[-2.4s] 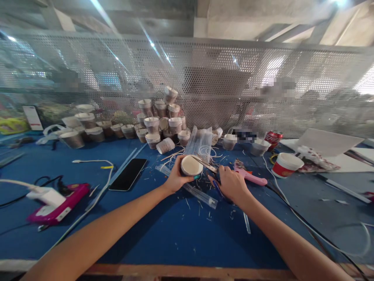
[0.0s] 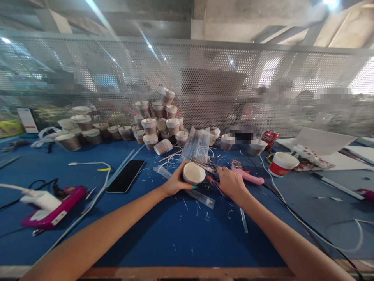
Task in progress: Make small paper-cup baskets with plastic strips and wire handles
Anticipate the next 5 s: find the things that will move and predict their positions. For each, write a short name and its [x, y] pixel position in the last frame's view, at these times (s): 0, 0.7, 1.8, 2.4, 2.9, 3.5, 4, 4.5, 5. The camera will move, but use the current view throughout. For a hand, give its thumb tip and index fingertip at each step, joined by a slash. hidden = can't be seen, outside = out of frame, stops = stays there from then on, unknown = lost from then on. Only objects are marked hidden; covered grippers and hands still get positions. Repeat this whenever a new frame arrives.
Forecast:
brown-wrapped paper cup: [193, 174] [187, 170] [187, 169] [185, 167] [185, 164] [191, 170] stops
left hand: [194, 188]/[193, 165] [184, 173]/[192, 165] [186, 175]/[190, 162] [188, 175]/[191, 161] [194, 174]/[185, 155] [196, 180]/[191, 163] [195, 182]/[191, 164] stops
right hand: [207, 176]/[218, 173] [212, 170]/[221, 175] [210, 172]/[220, 176] [207, 175]/[217, 176] [207, 175]/[219, 174] [208, 174]/[220, 171] stops

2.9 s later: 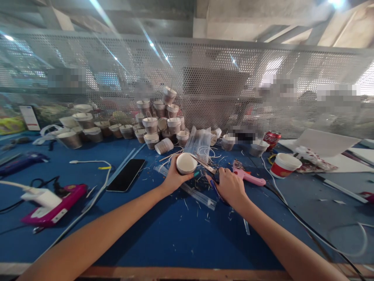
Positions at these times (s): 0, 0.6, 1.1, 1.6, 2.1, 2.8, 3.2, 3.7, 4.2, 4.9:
brown-wrapped paper cup: [186, 164] [192, 170] [192, 171] [192, 171] [192, 171] [192, 173] [192, 175] [193, 174] stops
left hand: [195, 174]/[186, 155] [197, 180]/[192, 163] [196, 182]/[192, 163] [197, 184]/[194, 163] [196, 184]/[194, 163] [193, 187]/[196, 166] [193, 189]/[196, 168] [194, 188]/[193, 165] [198, 187]/[192, 168] [197, 186]/[197, 167]

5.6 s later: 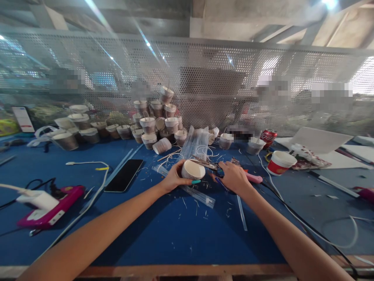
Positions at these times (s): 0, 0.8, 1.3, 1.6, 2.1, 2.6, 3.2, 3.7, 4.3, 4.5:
brown-wrapped paper cup: [193, 171] [194, 174] [194, 174] [192, 171] [183, 165] [184, 165] [187, 165] [185, 168] stops
left hand: [194, 183]/[193, 164] [192, 186]/[197, 171] [191, 186]/[196, 172] [191, 182]/[194, 165] [184, 167]/[187, 158] [183, 166]/[186, 158] [180, 158]/[188, 159] [187, 172]/[189, 163] [188, 171]/[189, 163] [185, 167]/[190, 162]
right hand: [212, 173]/[219, 168] [212, 177]/[218, 171] [211, 176]/[218, 174] [213, 170]/[221, 170] [215, 167]/[221, 173] [210, 170]/[218, 175] stops

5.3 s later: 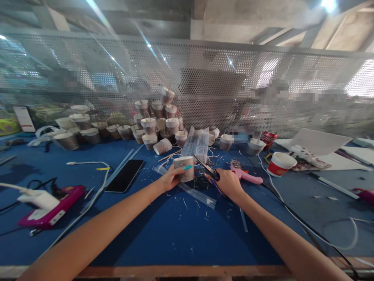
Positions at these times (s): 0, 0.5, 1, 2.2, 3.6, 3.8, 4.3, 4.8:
left hand: [187, 170]/[191, 162] [186, 166]/[188, 161] [188, 171]/[190, 164] [183, 165]/[188, 161] [188, 170]/[189, 163] [190, 174]/[188, 159] [195, 178]/[190, 161] [195, 182]/[191, 163]
right hand: [207, 175]/[216, 177] [208, 174]/[217, 177] [208, 174]/[217, 176] [208, 174]/[217, 178] [210, 172]/[218, 177] [211, 172]/[219, 175] [211, 173]/[221, 170] [210, 173]/[220, 170]

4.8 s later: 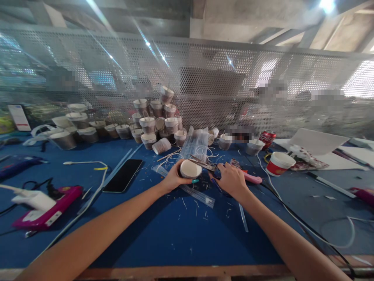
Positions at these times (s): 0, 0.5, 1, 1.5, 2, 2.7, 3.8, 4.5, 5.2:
brown-wrapped paper cup: [190, 169] [192, 173] [191, 170] [192, 172] [191, 172] [191, 173] [190, 174] [191, 177] [193, 178]
left hand: [194, 182]/[190, 163] [195, 185]/[194, 166] [194, 182]/[193, 162] [194, 184]/[194, 164] [195, 186]/[193, 163] [195, 185]/[195, 166] [195, 187]/[195, 167] [192, 191]/[197, 170] [194, 192]/[198, 169]

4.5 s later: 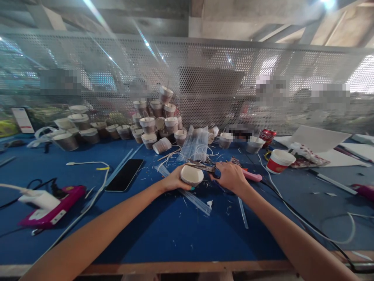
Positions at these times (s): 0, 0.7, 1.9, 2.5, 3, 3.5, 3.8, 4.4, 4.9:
brown-wrapped paper cup: [191, 176] [193, 177] [188, 168] [186, 160] [187, 166] [185, 161] [190, 161] [186, 161] [186, 160]
blue-handled scissors: [212, 169] [215, 163] [218, 166] [218, 166] [219, 167] [215, 166] [216, 165] [210, 166] [210, 166]
left hand: [192, 189]/[197, 169] [194, 190]/[198, 167] [187, 169]/[193, 160] [192, 168]/[184, 152] [189, 164]/[189, 159] [189, 163]/[184, 154] [192, 168]/[189, 154] [172, 180]/[171, 169] [186, 169]/[182, 150]
right hand: [211, 173]/[217, 170] [213, 167]/[222, 167] [214, 167]/[221, 169] [213, 167]/[222, 171] [214, 167]/[222, 171] [213, 169]/[218, 174] [216, 169]/[223, 164] [223, 162]/[224, 158] [235, 173]/[243, 165]

